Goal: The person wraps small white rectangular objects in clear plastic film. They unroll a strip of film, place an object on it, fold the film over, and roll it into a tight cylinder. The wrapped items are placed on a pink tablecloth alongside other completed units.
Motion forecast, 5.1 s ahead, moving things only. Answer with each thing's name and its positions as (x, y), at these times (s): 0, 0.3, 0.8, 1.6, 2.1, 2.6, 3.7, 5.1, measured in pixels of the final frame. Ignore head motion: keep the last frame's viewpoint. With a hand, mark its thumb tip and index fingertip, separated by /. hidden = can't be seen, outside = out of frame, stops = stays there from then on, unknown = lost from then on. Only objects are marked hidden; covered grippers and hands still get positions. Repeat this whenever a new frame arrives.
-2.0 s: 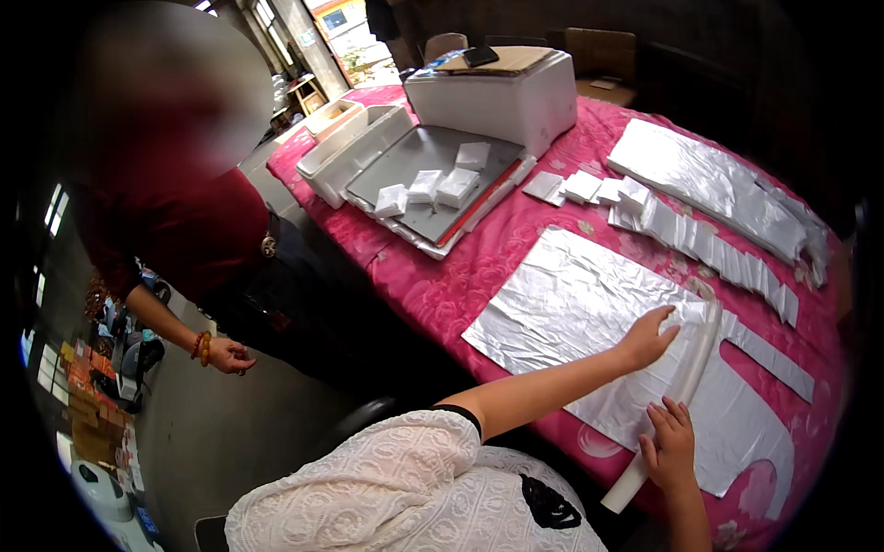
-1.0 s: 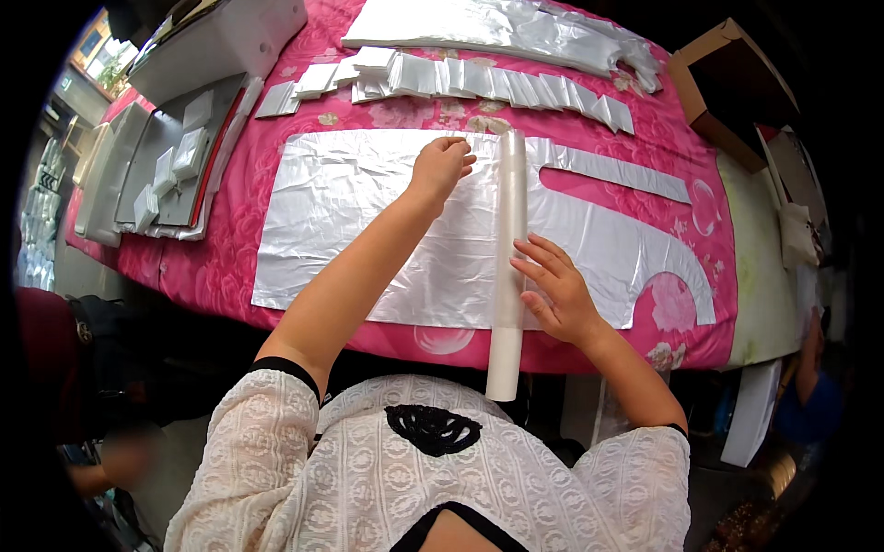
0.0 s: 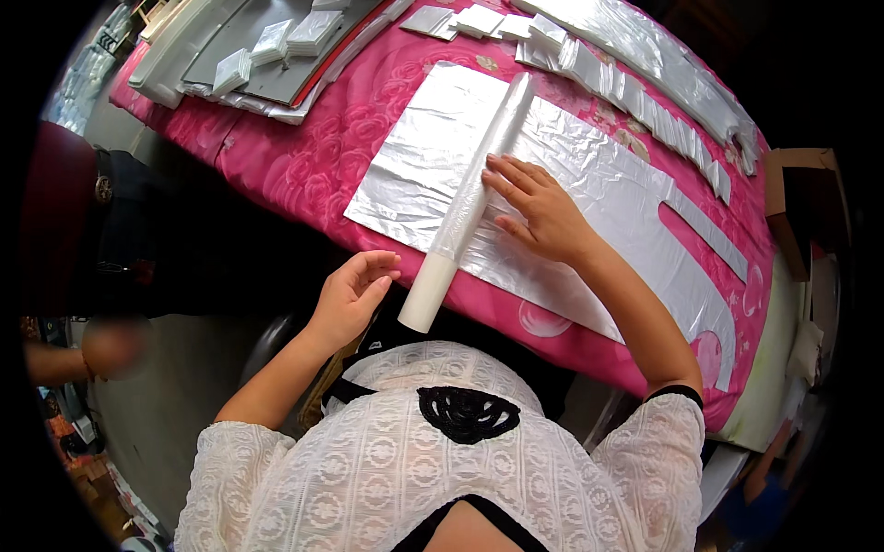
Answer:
white plastic pipe: (470, 197) (419, 172) (425, 181) (496, 209) (471, 252) (456, 269) (571, 243) (571, 235)
thin white plastic apron: (481, 166) (433, 146) (442, 149) (512, 174) (504, 218) (496, 233) (560, 213) (547, 257)
left hand: (386, 278)/(395, 256) (384, 279)/(365, 240) (371, 298)/(426, 277) (461, 310)/(476, 289) (453, 287)/(448, 292) (428, 318)/(420, 310) (537, 291)/(567, 255) (519, 334)/(548, 305)
right hand: (497, 216)/(487, 174) (391, 176)/(389, 142) (437, 102)/(436, 102) (524, 127)/(515, 132) (559, 144)/(551, 146) (563, 166)/(561, 171) (615, 157)/(612, 159) (574, 250)/(570, 213)

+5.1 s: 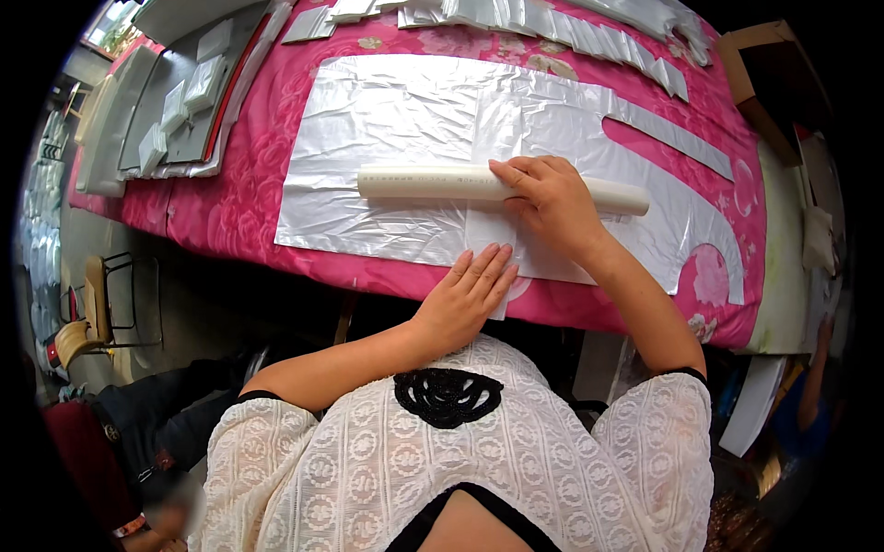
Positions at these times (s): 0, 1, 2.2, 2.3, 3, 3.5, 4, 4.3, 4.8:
white plastic pipe: (506, 185) (522, 101) stops
thin white plastic apron: (493, 215) (493, 212) (495, 176) (496, 176) (495, 202) (492, 183) (502, 182) (498, 181) (446, 211)
left hand: (487, 303)/(508, 265) (463, 290)/(492, 257) (486, 223)/(491, 184) (482, 216)/(487, 191) (474, 243)/(483, 206) (471, 188)/(453, 145) (522, 226)/(496, 147) (524, 229)/(492, 144) (391, 305)/(399, 312)
right hand: (517, 200)/(497, 162) (519, 251)/(497, 227) (520, 193)/(510, 164) (524, 186)/(509, 163) (520, 222)/(511, 214) (511, 184)/(518, 202) (511, 185)/(518, 205) (520, 210)/(537, 202) (407, 230)/(418, 176)

